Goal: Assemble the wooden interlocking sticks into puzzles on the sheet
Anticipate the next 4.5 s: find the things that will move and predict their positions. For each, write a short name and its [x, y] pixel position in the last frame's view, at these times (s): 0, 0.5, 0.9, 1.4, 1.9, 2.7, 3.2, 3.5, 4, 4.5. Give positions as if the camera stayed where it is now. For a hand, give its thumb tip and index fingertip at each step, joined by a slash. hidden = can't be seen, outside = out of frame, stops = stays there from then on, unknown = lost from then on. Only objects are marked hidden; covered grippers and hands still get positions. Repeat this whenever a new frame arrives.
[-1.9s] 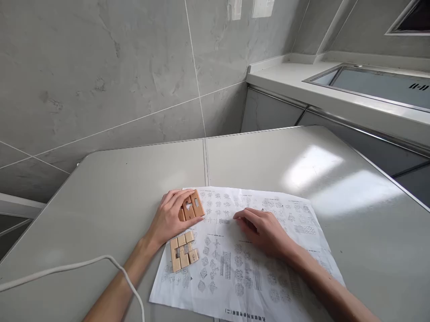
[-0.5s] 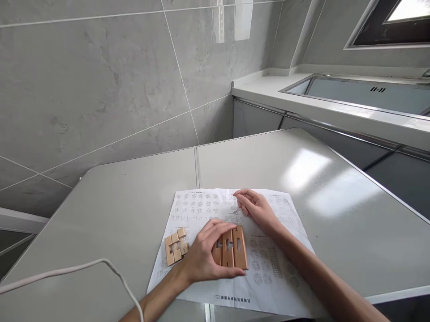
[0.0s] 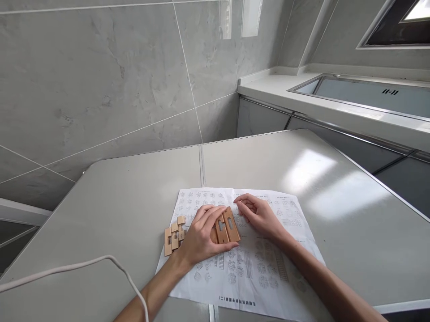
flat brown wooden piece with oval slot: [231, 225] [233, 226] [237, 220] [231, 235] [231, 245] [242, 217] [240, 224] [253, 201] [244, 201] [240, 202]
flat brown notched piece marked 3: [222, 230] [223, 231] [223, 231] [222, 235] [224, 240] [232, 212] [228, 216] [226, 213] [229, 215] [229, 215]
left hand: [239, 247]/[229, 206] [239, 247]/[230, 207] [241, 258]/[230, 206] [242, 274]/[220, 214] [246, 287]/[235, 227] [231, 235]/[223, 215] [230, 227]/[230, 232] [224, 224]/[229, 226] [227, 225]/[228, 231] [226, 225]/[227, 232]
right hand: [237, 202]/[234, 206] [230, 217]/[228, 208] [233, 208]/[232, 203] [234, 228]/[231, 233] [231, 235]/[229, 240] [242, 206]/[227, 205] [239, 215]/[226, 213] [250, 192]/[244, 201] [248, 193]/[229, 197] [245, 200]/[231, 191]

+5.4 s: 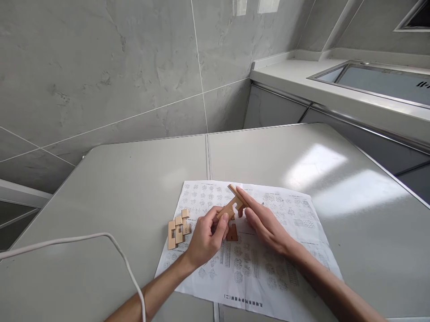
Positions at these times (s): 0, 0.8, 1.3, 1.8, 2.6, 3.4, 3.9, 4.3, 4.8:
flat brown wooden piece with oval slot: [238, 197] [226, 206] [224, 207] [219, 203] [219, 201] [222, 204] [222, 204] [222, 203] [228, 209]
flat brown notched piece marked 3: [228, 209] [231, 201] [229, 199] [224, 193] [219, 191] [224, 194] [224, 193] [224, 193] [231, 198]
flat brown notched wooden piece: [232, 232] [232, 232] [232, 232] [231, 233] [241, 205] [243, 206] [241, 206] [241, 205] [240, 214]
left hand: [230, 215]/[233, 221] [227, 212]/[230, 221] [224, 210]/[228, 215] [219, 206]/[224, 212] [222, 206]/[224, 208] [227, 210]/[227, 212] [229, 212]/[227, 210] [227, 209]/[227, 210] [235, 217]/[237, 216]
right hand: [246, 211]/[235, 187] [237, 223]/[224, 200] [238, 220]/[227, 213] [233, 223]/[227, 205] [241, 214]/[240, 191] [248, 217]/[240, 190] [244, 220]/[240, 192] [245, 220]/[239, 191] [241, 226]/[236, 195]

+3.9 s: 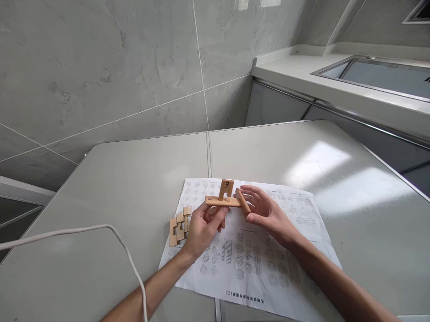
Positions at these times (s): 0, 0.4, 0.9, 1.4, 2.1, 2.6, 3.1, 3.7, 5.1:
flat brown wooden piece with oval slot: [224, 201] [223, 201] [229, 207] [231, 208] [233, 209] [236, 211] [237, 211] [237, 212] hidden
flat brown notched piece marked 3: [226, 191] [225, 190] [233, 196] [232, 198] [236, 199] [238, 201] [240, 201] [241, 203] hidden
flat brown notched wooden piece: [243, 203] [243, 203] [242, 211] [242, 211] [241, 214] [240, 215] [241, 216] [242, 217] hidden
left hand: [230, 209]/[228, 208] [229, 207]/[229, 207] [236, 214]/[239, 213] [238, 216]/[237, 232] [238, 219]/[240, 233] [238, 222]/[237, 238] [238, 222]/[237, 239] [238, 224]/[238, 241] [239, 230]/[244, 229]
right hand: [245, 217]/[241, 189] [246, 217]/[241, 189] [242, 223]/[238, 193] [244, 224]/[239, 193] [241, 226]/[236, 195] [240, 227]/[236, 197] [241, 229]/[238, 198] [241, 229]/[241, 201] unknown

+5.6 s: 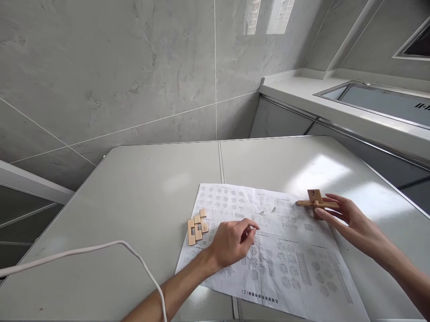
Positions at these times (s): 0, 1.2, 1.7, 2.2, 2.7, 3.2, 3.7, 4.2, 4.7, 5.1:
pale notched wooden block marked 1: [191, 233] [190, 228] [235, 225] [245, 224] [244, 223] [247, 217] [243, 211] [242, 213] stops
pale notched wooden block marked 2: [198, 227] [198, 223] [246, 223] [258, 222] [254, 224] stops
pale notched wooden block: [204, 221] [203, 219] [250, 221] [262, 224] [262, 225] [261, 226] [270, 214] [244, 205] stops
left hand: [255, 231]/[260, 232] [210, 229]/[206, 206] [259, 239]/[256, 208] [266, 250]/[265, 207] [254, 242]/[251, 211] [256, 231]/[250, 205] [253, 225]/[242, 198] [250, 223]/[240, 197] [251, 226]/[243, 199] [252, 228]/[245, 200]
right hand: [317, 210]/[325, 196] [328, 260]/[321, 254] [328, 256]/[320, 252] [332, 251]/[323, 250] [313, 252]/[305, 250] [266, 241]/[262, 230] [271, 226]/[267, 220] [253, 205]/[249, 208] stops

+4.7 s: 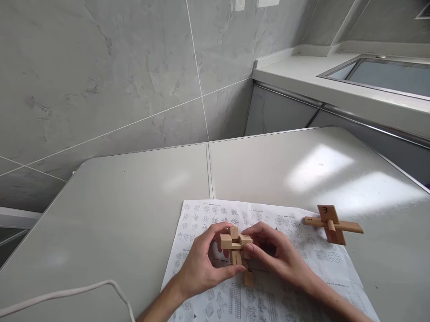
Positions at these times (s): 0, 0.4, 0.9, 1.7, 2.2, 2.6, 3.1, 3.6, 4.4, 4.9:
pale notched wooden block marked 1: [235, 249] [237, 252] [237, 251] [228, 235] [227, 234] [230, 238] [234, 246] [237, 250] stops
pale notched wooden block marked 2: [248, 273] [248, 273] [248, 273] [246, 264] [243, 232] [241, 242] [242, 244] [242, 248] [242, 251] [243, 258]
pale notched wooden block: [236, 241] [236, 240] [236, 238] [226, 227] [225, 225] [227, 229] [230, 237] [230, 242] [231, 242] [231, 246]
left hand: [245, 271]/[235, 229] [247, 276]/[237, 233] [247, 275]/[237, 232] [239, 252]/[223, 218] [237, 249]/[222, 218] [241, 254]/[227, 221] [244, 262]/[235, 229] [249, 268]/[237, 234] [250, 280]/[235, 233] [241, 273]/[241, 236]
right hand: [246, 243]/[243, 242] [246, 242]/[243, 240] [246, 240]/[242, 236] [245, 278]/[238, 244] [250, 238]/[240, 222] [249, 247]/[245, 241] [251, 246]/[246, 243] [251, 252]/[244, 249] [248, 248]/[240, 243] [248, 251]/[245, 257]

